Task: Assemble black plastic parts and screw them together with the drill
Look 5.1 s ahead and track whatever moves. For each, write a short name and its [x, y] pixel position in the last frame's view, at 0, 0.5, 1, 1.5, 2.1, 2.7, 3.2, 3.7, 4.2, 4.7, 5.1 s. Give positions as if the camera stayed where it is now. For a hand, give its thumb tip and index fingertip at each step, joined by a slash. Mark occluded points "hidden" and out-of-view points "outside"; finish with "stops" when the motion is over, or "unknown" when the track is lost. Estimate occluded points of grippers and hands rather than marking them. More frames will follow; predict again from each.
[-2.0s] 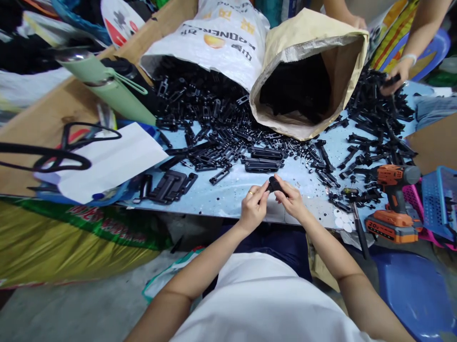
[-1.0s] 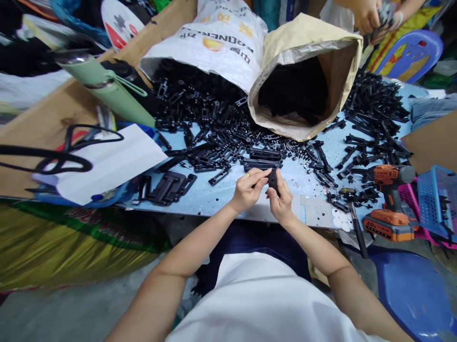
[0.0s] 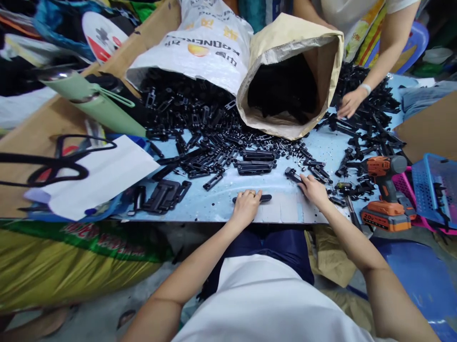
black plastic arm with crosspiece: [295, 178] [293, 179] [300, 171] [294, 181] [317, 161] [332, 138] hidden hidden hidden hidden hidden
right hand: [300, 180]/[300, 172] [298, 186]/[300, 183] [298, 179]/[297, 179] [293, 188]/[295, 181] [313, 167]/[313, 167] [331, 144]/[334, 136] [363, 98]/[358, 100] [360, 95]/[360, 91] [360, 94]/[370, 83] [358, 101]/[364, 93] [358, 67]/[370, 48]

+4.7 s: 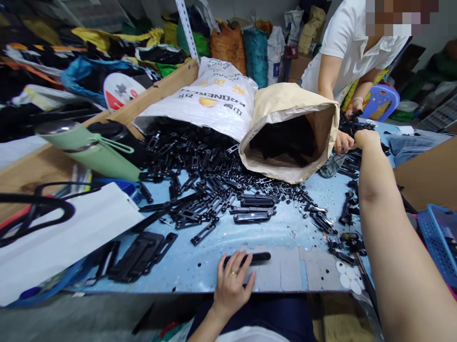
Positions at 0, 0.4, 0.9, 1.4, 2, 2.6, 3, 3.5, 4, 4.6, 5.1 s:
black plastic channel cover: [248, 258] [249, 259] [252, 261] [251, 260] [255, 269] [255, 269] [244, 262] [239, 265] [240, 266] [253, 260] [260, 255]
black plastic forked arm: hidden hidden [331, 168] [331, 170] [286, 251] [287, 265] [275, 269] [271, 270] [271, 267] [280, 256] [292, 258]
left hand: [250, 269]/[254, 252] [249, 269]/[254, 252] [249, 270]/[255, 254] [248, 269]/[254, 255] [269, 247]/[264, 229] [275, 266]/[276, 234] [273, 281]/[267, 253] [270, 278]/[263, 252] [268, 275]/[263, 253] [274, 243]/[273, 225] [257, 186]/[259, 184]
right hand: [350, 149]/[356, 142] [348, 124]/[357, 110] [336, 176]/[333, 170] [330, 172]/[329, 169] [302, 274]/[296, 254] [292, 267]/[283, 261] [274, 278]/[277, 268] [271, 275]/[277, 269] [275, 268]/[276, 266] [279, 262]/[285, 254] [290, 217]/[288, 215]

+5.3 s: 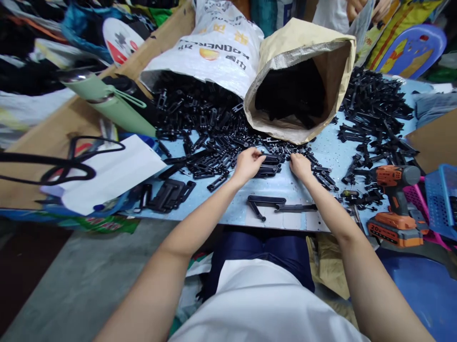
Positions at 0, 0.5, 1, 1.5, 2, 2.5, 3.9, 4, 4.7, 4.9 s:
black plastic channel cover: [267, 200] [267, 200] [266, 199] [272, 202] [265, 262] [270, 205] [259, 184] stops
black plastic forked arm: [296, 208] [296, 208] [288, 205] [286, 205] [292, 272] [283, 203] hidden hidden hidden hidden
black plastic channel cover: hidden hidden hidden hidden hidden hidden [293, 194] [286, 201] [279, 203] [275, 200]
black plastic slotted link: hidden hidden hidden hidden hidden hidden [264, 191] [265, 190] [269, 199] [270, 198]
left hand: [264, 157]/[262, 157] [252, 194]/[246, 194] [258, 201]/[258, 193] [271, 213]/[275, 197] [264, 244]/[265, 240] [278, 223]/[277, 199] [262, 194]/[266, 185] [264, 193]/[268, 184] [266, 201]/[273, 191] [263, 201]/[269, 185]
right hand: [292, 161]/[290, 160] [285, 191]/[286, 190] [284, 200]/[284, 203] [285, 212]/[280, 200] [300, 270]/[303, 249] [265, 165]/[266, 159] [286, 184]/[285, 175] [283, 189]/[278, 179] [275, 211]/[269, 192] [275, 206]/[272, 184]

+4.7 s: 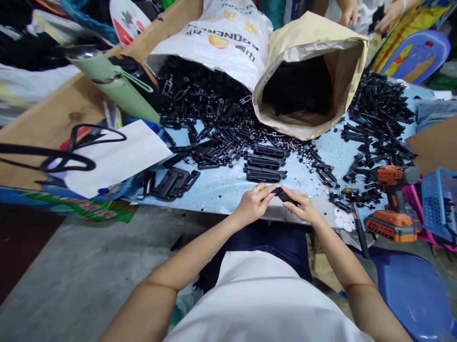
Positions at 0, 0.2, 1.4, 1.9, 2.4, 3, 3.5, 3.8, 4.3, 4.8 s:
black plastic channel cover: [284, 197] [283, 193] [282, 202] [279, 201] [278, 203] [270, 202] [272, 197] [283, 202] [283, 202] [274, 202]
black plastic slotted link: [275, 192] [277, 191] hidden hidden hidden hidden hidden [270, 211] stops
black plastic forked arm: hidden hidden hidden [321, 148] [322, 148] [286, 210] [286, 207] [304, 209] [304, 209] [291, 208]
left hand: [273, 194]/[280, 184] [272, 193]/[278, 178] [269, 203]/[280, 198] [265, 201]/[276, 195] [271, 203]/[274, 194] [282, 217]/[279, 200] [286, 215]/[280, 202] [309, 180]/[310, 179] [248, 194]/[253, 193] [255, 195]/[260, 194]
right hand: [282, 204]/[276, 186] [282, 199]/[280, 178] [338, 163]/[337, 159] [330, 154]/[329, 147] [330, 154]/[330, 149] [288, 213]/[291, 209] [291, 210]/[294, 207] [314, 174]/[311, 174] [293, 200]/[291, 200] [286, 202]/[287, 203]

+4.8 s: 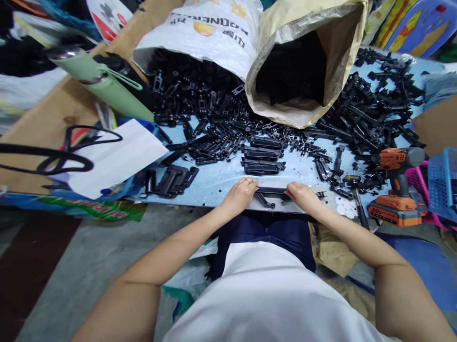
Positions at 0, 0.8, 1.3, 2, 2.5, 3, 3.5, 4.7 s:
black plastic channel cover: [271, 191] [272, 190] [278, 189] [281, 192] [276, 214] [274, 206] [267, 172] [264, 176]
black plastic forked arm: [291, 198] [305, 193] [305, 193] [299, 199] [293, 221] [285, 210] hidden hidden
left hand: [254, 186]/[260, 185] [258, 201]/[253, 208] [284, 190]/[283, 175] [284, 206]/[281, 188] [275, 201]/[269, 209] [278, 234]/[282, 199] [263, 164]/[262, 150] [269, 183]/[274, 173]
right hand: [287, 192]/[288, 193] [255, 194]/[251, 184] [260, 207]/[263, 207] [300, 200]/[312, 199] [303, 222]/[307, 214] [272, 180]/[268, 172] [283, 99]/[281, 102] [281, 179]/[276, 169]

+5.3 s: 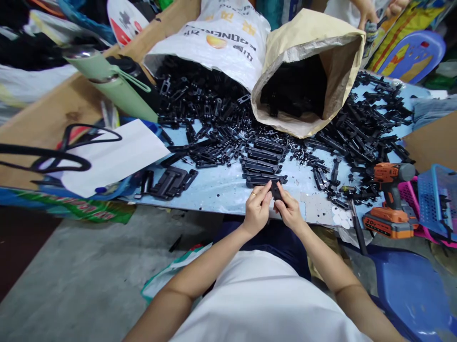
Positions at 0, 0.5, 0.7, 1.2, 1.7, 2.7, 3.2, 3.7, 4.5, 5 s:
black plastic channel cover: [276, 191] [280, 205] [275, 201] [264, 197] [265, 198] [275, 201] stops
black plastic slotted link: [273, 189] hidden hidden hidden hidden [262, 210] [262, 210] [262, 210] hidden hidden
black plastic forked arm: hidden [321, 144] [325, 145] [308, 195] [299, 207] [300, 204] [304, 206] stops
small black pin: hidden hidden hidden hidden hidden hidden [282, 163] [265, 183] [274, 189] [272, 190]
left hand: [269, 193]/[272, 180] [274, 207]/[286, 204] [268, 199]/[277, 194] [275, 202]/[276, 194] [274, 202]/[279, 194] [296, 181]/[296, 176] [283, 166]/[282, 162] [265, 183]/[264, 183] [271, 192]/[274, 187] [269, 192]/[273, 187]
right hand: [273, 201]/[271, 182] [330, 138]/[332, 139] [332, 146]/[330, 150] [309, 202]/[299, 200] [289, 215]/[294, 210] [292, 208]/[298, 206] [308, 161]/[308, 162] [271, 192]/[272, 184] [277, 192]/[271, 189] [275, 192]/[271, 195]

